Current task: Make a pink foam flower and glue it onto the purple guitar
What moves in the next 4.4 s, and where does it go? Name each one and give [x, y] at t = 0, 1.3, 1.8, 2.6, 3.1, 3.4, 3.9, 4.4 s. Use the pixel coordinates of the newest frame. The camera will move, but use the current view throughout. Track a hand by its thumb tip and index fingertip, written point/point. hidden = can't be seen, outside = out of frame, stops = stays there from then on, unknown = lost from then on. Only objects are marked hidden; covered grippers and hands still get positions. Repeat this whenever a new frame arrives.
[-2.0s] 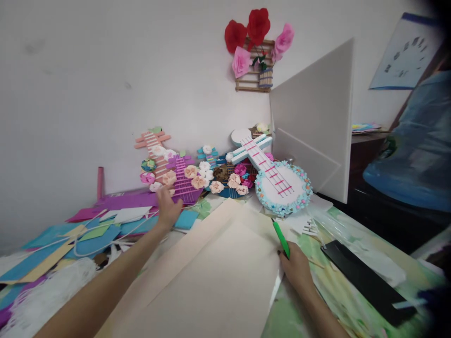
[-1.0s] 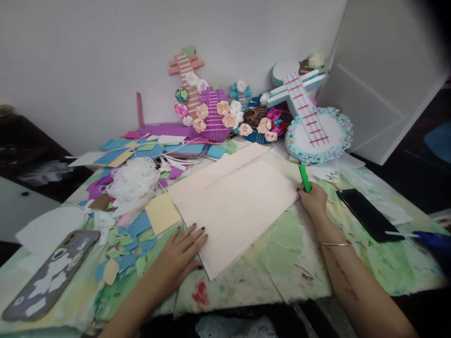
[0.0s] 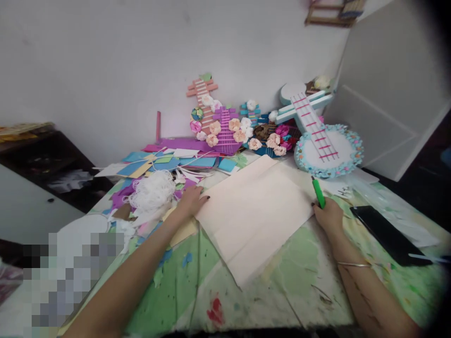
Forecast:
green utility knife: [319, 192] [315, 192] [312, 193] [308, 191] [305, 192] [286, 209] [291, 207] [297, 203]
pack of pale pink foam sheets: [254, 214] [250, 219] [249, 221] [244, 218] [245, 220] [243, 213] stops
left hand: [207, 196]/[204, 193] [225, 182]/[221, 186] [232, 179]/[230, 180] [217, 177]/[218, 178] [222, 182]/[225, 177] [235, 239]/[243, 222] [236, 293]/[242, 260] [182, 245]/[179, 227]
right hand: [315, 205]/[316, 204] [316, 204]/[313, 203] [312, 203]/[309, 200] [308, 203]/[306, 197] [304, 204]/[302, 192] [294, 220]/[286, 213] [298, 218]/[295, 213] [298, 214]/[295, 208]

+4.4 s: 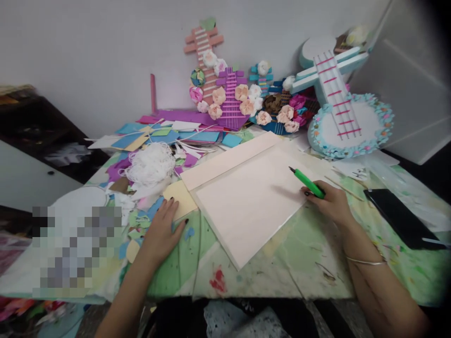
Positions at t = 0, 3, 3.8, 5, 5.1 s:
green utility knife: [308, 183] [324, 173] [320, 173] [325, 173] [332, 171]
small yellow foam square: [180, 199] [234, 217] stops
left hand: [184, 221]/[180, 203] [219, 265]/[222, 271] [216, 259]/[216, 235] [224, 265]/[223, 241] [216, 257]/[214, 235]
right hand: [307, 195]/[305, 188] [315, 187]/[315, 183] [312, 187]/[312, 184] [317, 186]/[318, 182] [321, 185]/[323, 180]

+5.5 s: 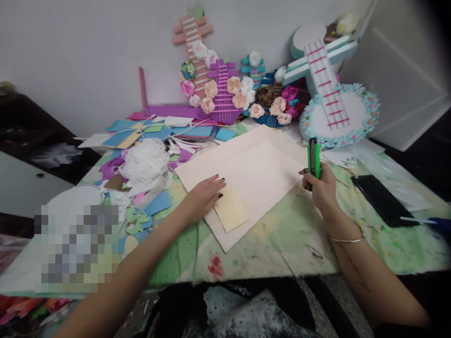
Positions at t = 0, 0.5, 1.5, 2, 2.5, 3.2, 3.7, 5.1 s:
green utility knife: [314, 162] [261, 166] [242, 195] [244, 195] [238, 203] [234, 210] [269, 177] [257, 191]
small yellow foam square: [230, 207] [232, 208] [229, 206] [229, 206] [229, 206] [229, 206] [229, 206] [222, 191]
left hand: [219, 195]/[227, 186] [228, 206]/[233, 188] [232, 196]/[235, 198] [200, 177]/[198, 175] [215, 187]/[219, 188] [186, 178]/[189, 181] [172, 172]/[170, 161] [208, 182]/[207, 180]
right hand: [304, 172]/[309, 168] [263, 175]/[261, 177] [250, 202]/[238, 200] [250, 202]/[244, 203] [242, 213]/[239, 213] [240, 223]/[239, 222] [266, 182]/[263, 175] [244, 203]/[250, 196]

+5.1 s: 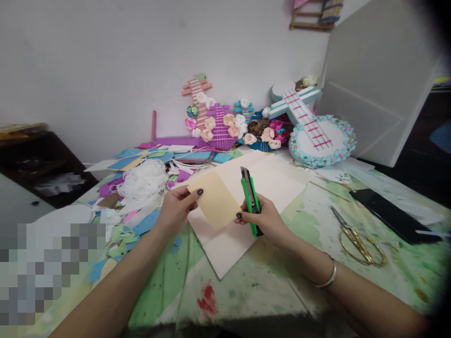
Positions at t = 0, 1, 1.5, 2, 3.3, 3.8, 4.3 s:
green utility knife: [251, 200] [258, 199] [258, 199] [257, 200] [242, 223] [245, 210] [239, 228]
small yellow foam square: [215, 200] [217, 188] [217, 189] [218, 190] [222, 231] [222, 235] [218, 231]
left hand: [202, 192]/[201, 191] [213, 200]/[212, 196] [214, 200]/[213, 198] [215, 202]/[215, 198] [204, 223]/[202, 220] [205, 223]/[199, 220] [199, 205]/[195, 207]
right hand: [239, 214]/[245, 207] [243, 205]/[249, 203] [244, 205]/[250, 201] [243, 208]/[248, 205] [246, 241]/[243, 234] [241, 229]/[244, 225] [244, 237]/[228, 221]

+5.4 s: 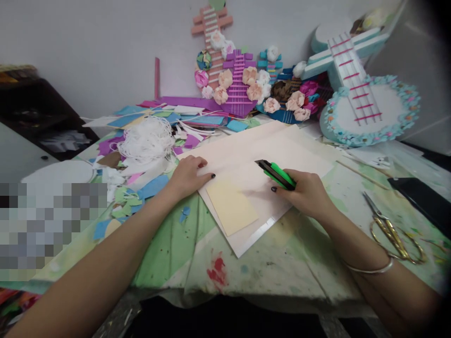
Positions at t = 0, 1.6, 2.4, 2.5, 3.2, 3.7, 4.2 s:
left hand: [213, 175]/[207, 166] [203, 150]/[198, 148] [209, 141]/[205, 146] [209, 141]/[205, 147] [207, 151]/[209, 145] [246, 284]/[248, 229] [248, 282]/[249, 235]

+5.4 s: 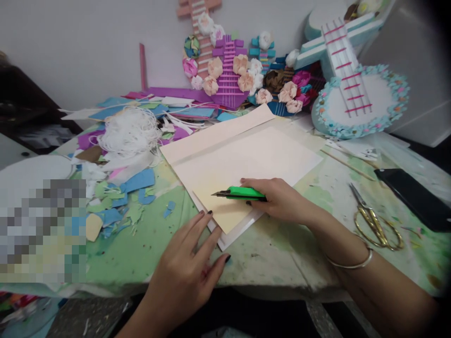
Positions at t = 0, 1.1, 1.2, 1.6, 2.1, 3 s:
small yellow foam square: [223, 206] [228, 211] [227, 211] [227, 213] stops
left hand: [218, 253]/[223, 230] [230, 268]/[225, 220] [230, 269]/[225, 221] [229, 268]/[227, 226] [227, 267]/[226, 225] [226, 266]/[228, 226]

